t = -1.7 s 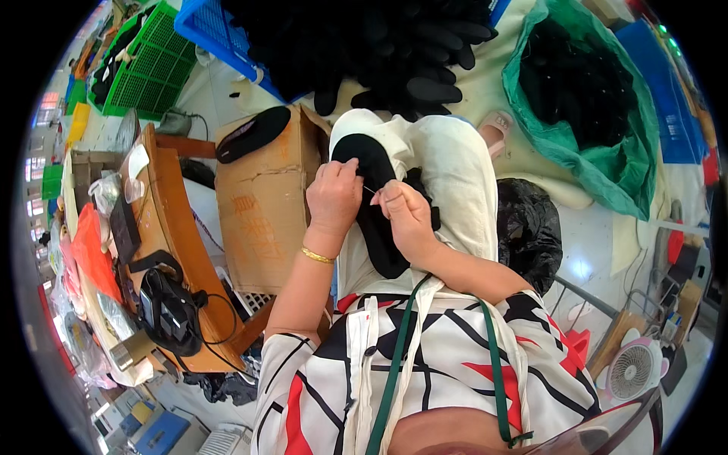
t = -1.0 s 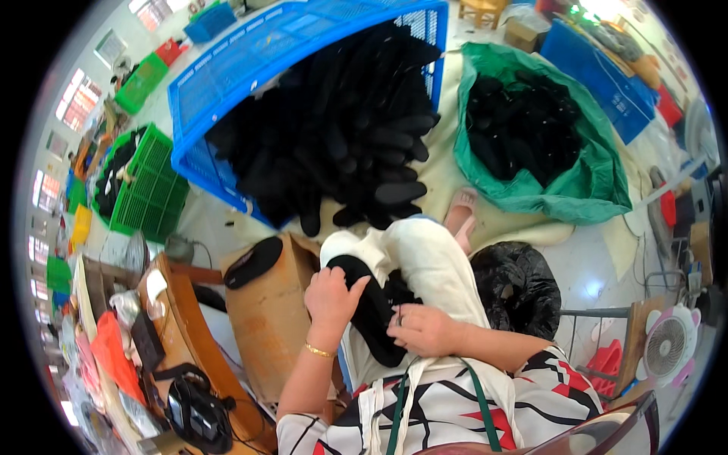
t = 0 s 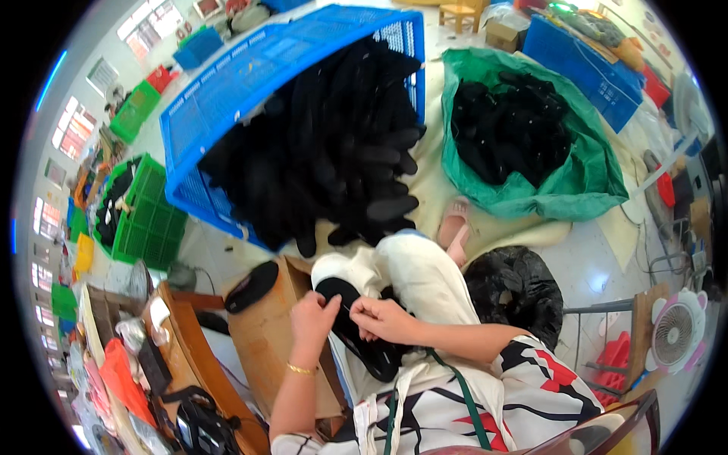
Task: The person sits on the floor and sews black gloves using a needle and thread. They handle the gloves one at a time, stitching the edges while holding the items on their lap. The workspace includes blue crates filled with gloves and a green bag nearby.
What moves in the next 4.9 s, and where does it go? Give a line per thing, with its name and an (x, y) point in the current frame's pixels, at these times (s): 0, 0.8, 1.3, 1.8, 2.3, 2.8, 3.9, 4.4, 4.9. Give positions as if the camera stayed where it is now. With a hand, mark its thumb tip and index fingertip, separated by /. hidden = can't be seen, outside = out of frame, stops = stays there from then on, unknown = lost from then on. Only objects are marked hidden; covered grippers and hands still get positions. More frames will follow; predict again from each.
needle with black thread: (348, 307) (338, 312) (338, 314) (338, 314) (338, 312) (337, 314) (327, 307) (390, 258) (410, 250)
left hand: (338, 298)/(322, 306) (328, 307)/(329, 311) (327, 310)/(327, 314) (329, 308)/(329, 314) (327, 309)/(329, 311) (326, 310)/(329, 312) (328, 301)/(340, 310) (329, 299)/(331, 313) (335, 298)/(333, 306)
right hand: (355, 316)/(356, 318) (348, 320)/(350, 321) (350, 322)/(350, 324) (350, 324)/(351, 318) (353, 317)/(351, 314) (349, 320)/(349, 315) (333, 304)/(335, 301) (390, 231)/(393, 240) (412, 252)/(406, 243)

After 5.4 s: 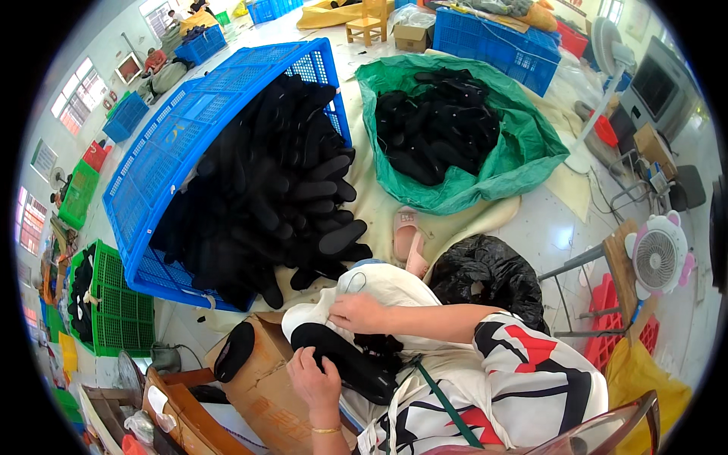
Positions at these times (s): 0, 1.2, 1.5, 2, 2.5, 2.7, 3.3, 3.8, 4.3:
black fabric shoe: (345, 361) (332, 354) (357, 349) (378, 344) (382, 339) (378, 339) (386, 346) (369, 349) (369, 347)
needle with black thread: (334, 309) (299, 316) (332, 329) (354, 328) (355, 321) (348, 320) (362, 329) (381, 321) (406, 317)
left hand: (326, 356)/(312, 350) (314, 324)/(309, 323) (340, 325)/(336, 326) (359, 314)/(359, 321) (362, 316)/(363, 322) (362, 318)/(361, 322) (367, 322)/(366, 324) (357, 330)/(349, 330) (349, 326)/(353, 333)
right hand: (332, 320)/(338, 316) (305, 311)/(317, 324) (336, 322)/(347, 333) (359, 326)/(373, 334) (360, 318)/(374, 325) (355, 318)/(368, 325) (366, 327)/(377, 336) (384, 319)/(383, 316) (414, 322)/(411, 321)

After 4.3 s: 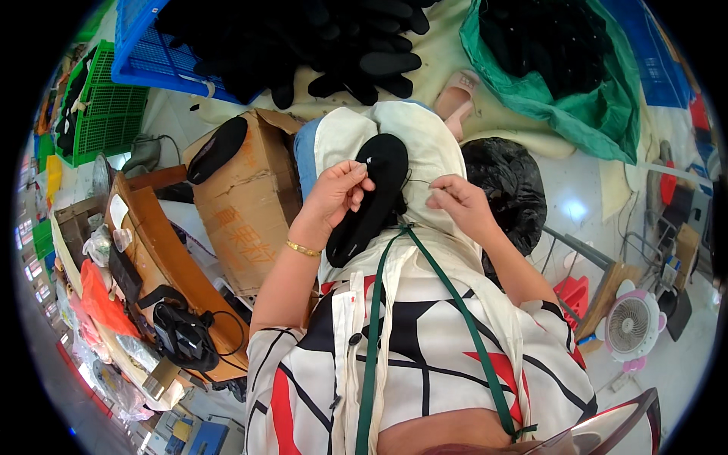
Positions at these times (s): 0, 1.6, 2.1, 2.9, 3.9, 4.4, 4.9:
needle with black thread: (430, 188) (498, 169) (520, 182) (398, 180) (369, 159) (540, 151) (528, 140)
left hand: (363, 165)/(364, 176) (367, 165)/(361, 161) (373, 166)/(366, 164) (381, 178)/(376, 184) (365, 166)/(365, 168) (364, 164)/(364, 170) (374, 165)/(368, 167)
right hand: (435, 198)/(432, 194) (502, 166)/(503, 172) (525, 177)/(526, 183) (398, 201)/(401, 194) (379, 159)/(378, 156) (546, 148)/(542, 150) (541, 137)/(537, 138)

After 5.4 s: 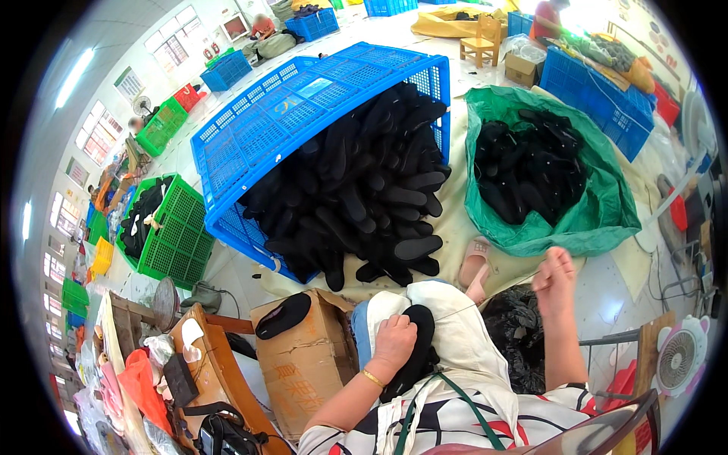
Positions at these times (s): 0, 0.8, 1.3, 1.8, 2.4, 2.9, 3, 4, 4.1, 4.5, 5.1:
black fabric shoe: (414, 353) (408, 356) (410, 355) (409, 356) (408, 355) (408, 355) (406, 353) (415, 325) (405, 329) (392, 333) (486, 227)
needle with black thread: (544, 262) (432, 316) (450, 299) (450, 299) (450, 299) (450, 299) (450, 299) (479, 295) (452, 298) (429, 310) (456, 296)
small thread snips: hidden hidden (437, 370) (421, 330) (417, 326) (417, 330) (415, 351) (434, 354) stops
left hand: (413, 331)/(412, 333) (405, 323)/(402, 326) (404, 321)/(403, 323) (403, 322)/(403, 324) (404, 323)/(403, 325) (403, 323)/(402, 324) (403, 321)/(403, 321) (406, 343)/(403, 336) (402, 344)/(400, 335) (402, 342)/(395, 344) (393, 334)/(390, 325)
right hand: (558, 252)/(553, 255) (432, 338)/(435, 332) (439, 379)/(448, 372) (424, 337)/(434, 330) (420, 330)/(429, 325) (418, 339)/(427, 331) (419, 348)/(426, 334) (484, 284)/(477, 283) (455, 298)/(450, 298) (426, 315)/(429, 321) (512, 238)/(504, 239)

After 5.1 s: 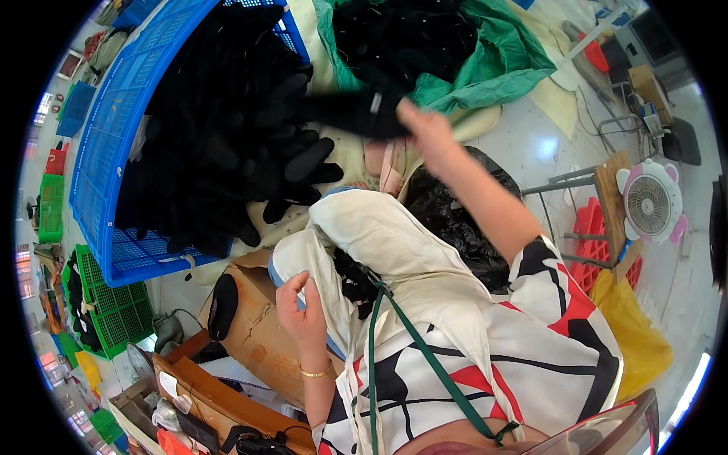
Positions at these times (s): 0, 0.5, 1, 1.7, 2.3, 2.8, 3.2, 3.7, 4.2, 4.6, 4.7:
needle with black thread: (361, 204) (379, 182) (365, 214) (351, 260) (460, 138) (369, 211) (332, 261) (323, 255) (323, 259) stops
left hand: (311, 285)/(304, 277) (312, 276)/(303, 279) (289, 280)/(284, 288) (334, 277)/(323, 253) (311, 265)/(307, 264) (309, 279)/(310, 283) (289, 282)/(296, 281) (308, 281)/(318, 280) (316, 290)/(302, 274) (314, 284)/(317, 279) (316, 285)/(319, 282)
right hand: (396, 114)/(388, 118) (380, 185)/(375, 189) (367, 223)/(365, 221) (358, 262)/(362, 270) (469, 124)/(466, 126) (368, 214)/(367, 216) (330, 268)/(331, 267) (321, 261)/(322, 264) (322, 260)/(323, 265) (327, 273)/(322, 265) (327, 272)/(323, 266)

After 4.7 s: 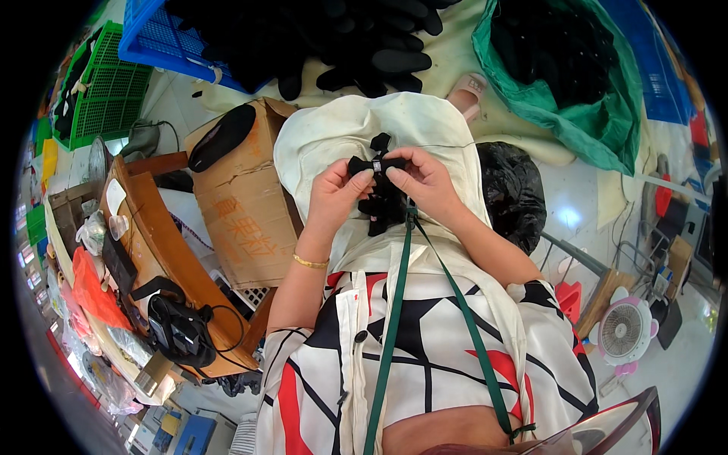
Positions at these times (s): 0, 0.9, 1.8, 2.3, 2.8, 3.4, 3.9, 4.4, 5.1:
needle with black thread: (390, 159) (389, 177) (396, 219) (396, 222) (398, 229) (399, 222) (379, 221) (578, 108) (400, 177)
black bow with silver center: (377, 166) (383, 194) (396, 224) (397, 228) (398, 236) (401, 233) (377, 212) (357, 195) (367, 192)
left hand: (368, 173)/(370, 171) (376, 197)/(380, 194) (386, 227)/(391, 214) (387, 231)/(391, 218) (389, 237)/(395, 222) (391, 231)/(393, 219) (390, 220)/(389, 212) (362, 195)/(361, 191) (375, 195)/(379, 194)
right hand: (391, 169)/(388, 161) (389, 185)/(389, 181) (418, 219)/(407, 218) (422, 222)/(406, 221) (409, 228)/(404, 230) (400, 218)/(386, 200) (386, 217)/(393, 216) (596, 103)/(598, 115) (404, 192)/(399, 179)

